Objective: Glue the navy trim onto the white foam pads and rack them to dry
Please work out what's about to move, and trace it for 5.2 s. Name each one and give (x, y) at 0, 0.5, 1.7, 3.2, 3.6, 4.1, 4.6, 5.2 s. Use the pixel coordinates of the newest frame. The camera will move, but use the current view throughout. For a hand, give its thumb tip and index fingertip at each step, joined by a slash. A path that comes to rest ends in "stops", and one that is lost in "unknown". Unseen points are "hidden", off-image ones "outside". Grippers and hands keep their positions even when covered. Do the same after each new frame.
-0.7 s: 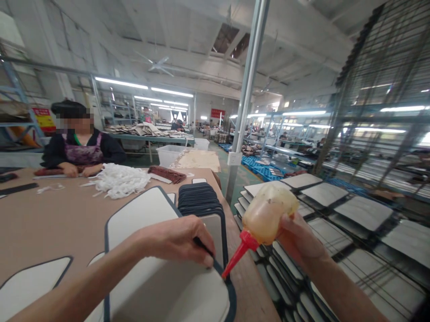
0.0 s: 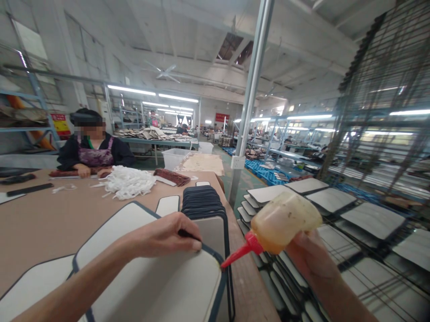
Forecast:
glue squeeze bottle with red nozzle: (282, 223) (285, 225) (284, 240) (292, 231) (281, 212) (279, 230) (280, 212) (275, 221)
white foam pad with navy trim: (149, 273) (144, 276) (160, 279) (180, 248) (172, 262) (174, 256) (191, 250) (185, 257)
left hand: (202, 248)/(194, 259) (198, 232)/(185, 244) (191, 218)/(179, 229) (180, 208)/(175, 219) (185, 216)/(178, 228) (181, 211)/(174, 222) (182, 216)/(182, 223) (181, 216)/(182, 220)
right hand: (294, 229)/(286, 202) (293, 232)/(288, 206) (297, 248)/(283, 223) (302, 237)/(294, 212) (290, 219)/(286, 193) (292, 236)/(286, 210) (280, 220)/(292, 198) (280, 229)/(285, 205)

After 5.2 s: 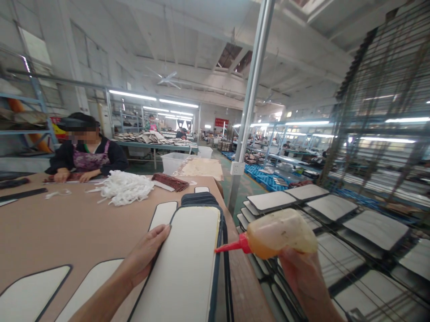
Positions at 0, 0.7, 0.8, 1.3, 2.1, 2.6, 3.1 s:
glue squeeze bottle with red nozzle: (277, 234) (268, 253) (267, 257) (268, 268) (275, 282) (273, 286) (269, 279)
white foam pad with navy trim: (181, 273) (163, 285) (159, 288) (155, 292) (152, 299) (148, 295) (148, 281)
left hand: (178, 226)/(179, 230) (162, 223)/(165, 227) (160, 223)/(163, 227) (154, 221)/(157, 223) (152, 219)/(154, 219) (146, 219)/(146, 217) (132, 215)/(138, 218)
right hand: (283, 243)/(287, 216) (275, 266)/(276, 225) (275, 272)/(276, 230) (267, 283)/(269, 241) (280, 289)/(269, 257) (279, 290)/(268, 243) (270, 295)/(270, 248)

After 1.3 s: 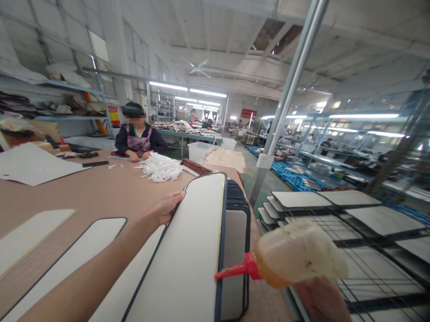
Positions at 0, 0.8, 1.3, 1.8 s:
glue squeeze bottle with red nozzle: (296, 255) (301, 268) (300, 269) (296, 264)
white foam pad with navy trim: (188, 249) (185, 254) (182, 250) (182, 241)
left hand: (188, 195)/(191, 197) (187, 193)/(188, 193) (182, 193)/(182, 192) (171, 188)/(175, 191)
right hand: (293, 266)/(298, 232) (306, 275)/(296, 246) (308, 273)/(297, 233) (296, 276)/(299, 238)

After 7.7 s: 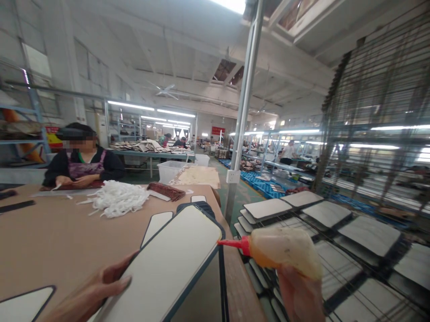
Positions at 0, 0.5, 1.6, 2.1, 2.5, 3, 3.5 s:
glue squeeze bottle with red nozzle: (280, 250) (274, 255) (261, 277) (252, 293) (258, 267) (265, 238) (243, 284)
white foam pad with navy trim: hidden (170, 269) (163, 282) (166, 271) (160, 258) (169, 260) (172, 252)
right hand: (284, 257)/(294, 234) (277, 261)/(288, 235) (266, 287)/(268, 248) (254, 308)/(258, 272) unknown

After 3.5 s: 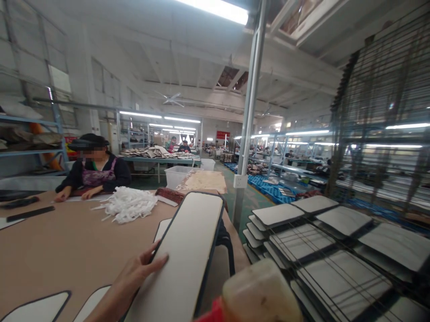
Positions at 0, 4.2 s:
white foam pad with navy trim: (183, 259) outside
left hand: (171, 251)/(169, 241) outside/(266, 288)

